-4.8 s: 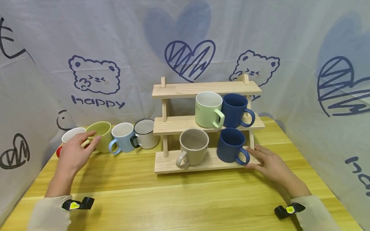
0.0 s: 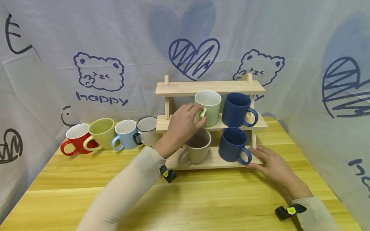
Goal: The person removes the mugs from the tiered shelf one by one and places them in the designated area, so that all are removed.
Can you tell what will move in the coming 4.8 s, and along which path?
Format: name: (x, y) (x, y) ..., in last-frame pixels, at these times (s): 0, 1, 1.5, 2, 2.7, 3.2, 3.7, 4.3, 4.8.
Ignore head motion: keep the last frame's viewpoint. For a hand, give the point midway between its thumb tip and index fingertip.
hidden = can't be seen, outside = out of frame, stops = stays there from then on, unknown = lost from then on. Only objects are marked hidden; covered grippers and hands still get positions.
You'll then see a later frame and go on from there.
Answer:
pale green ribbed mug: (208, 108) (206, 108) (205, 109) (205, 109) (197, 108) (184, 108) (168, 113) (145, 119) (134, 128)
left hand: (203, 114) (191, 110) (191, 110) (190, 109) (183, 108) (169, 109) (153, 115) (131, 123) (121, 133)

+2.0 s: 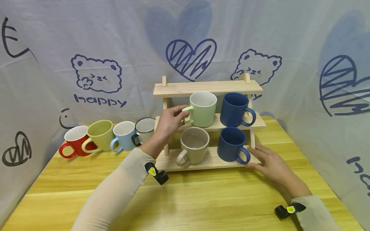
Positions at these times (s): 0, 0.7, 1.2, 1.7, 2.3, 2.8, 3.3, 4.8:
pale green ribbed mug: (203, 109) (195, 108) (182, 108) (166, 114) (142, 120) (131, 129) (134, 141) (142, 154)
left hand: (188, 109) (180, 109) (166, 109) (151, 116) (129, 125) (118, 135) (121, 145) (131, 161)

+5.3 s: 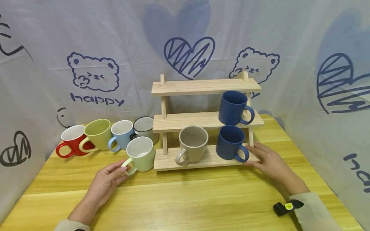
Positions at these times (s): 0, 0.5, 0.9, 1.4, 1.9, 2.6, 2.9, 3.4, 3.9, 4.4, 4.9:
left hand: (128, 162) (128, 160) (126, 155) (138, 152) (157, 146) (187, 135) (198, 130) (215, 123) (228, 118) (241, 116) (250, 115)

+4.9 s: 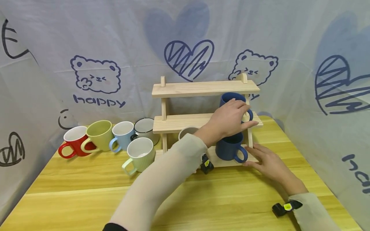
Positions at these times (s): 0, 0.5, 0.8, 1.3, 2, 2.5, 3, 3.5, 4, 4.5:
dark blue mug: (233, 107) (233, 106) (232, 107) (227, 107) (224, 107) (221, 107) (219, 107) (216, 108) (216, 108) (212, 104)
left hand: (248, 115) (249, 115) (246, 116) (236, 116) (225, 113) (215, 113) (206, 110) (202, 107) (202, 106) (199, 104)

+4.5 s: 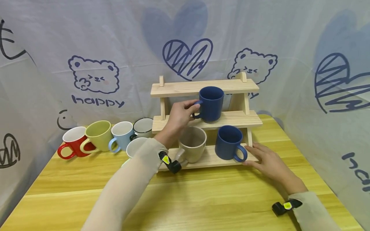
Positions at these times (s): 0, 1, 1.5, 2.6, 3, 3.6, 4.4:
dark blue mug: (211, 103) (191, 103) (175, 104) (142, 116) (128, 120) (114, 129) (106, 143)
left hand: (198, 103) (177, 103) (161, 105) (128, 119) (115, 125) (101, 136) (94, 148)

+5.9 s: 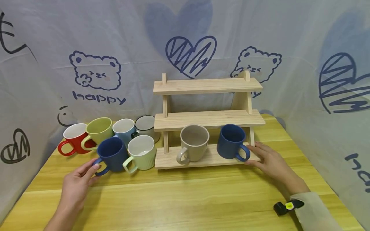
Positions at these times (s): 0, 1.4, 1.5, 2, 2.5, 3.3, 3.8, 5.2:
left hand: (103, 158) (108, 160) (108, 159) (105, 154) (121, 152) (152, 148) (166, 150) (183, 154)

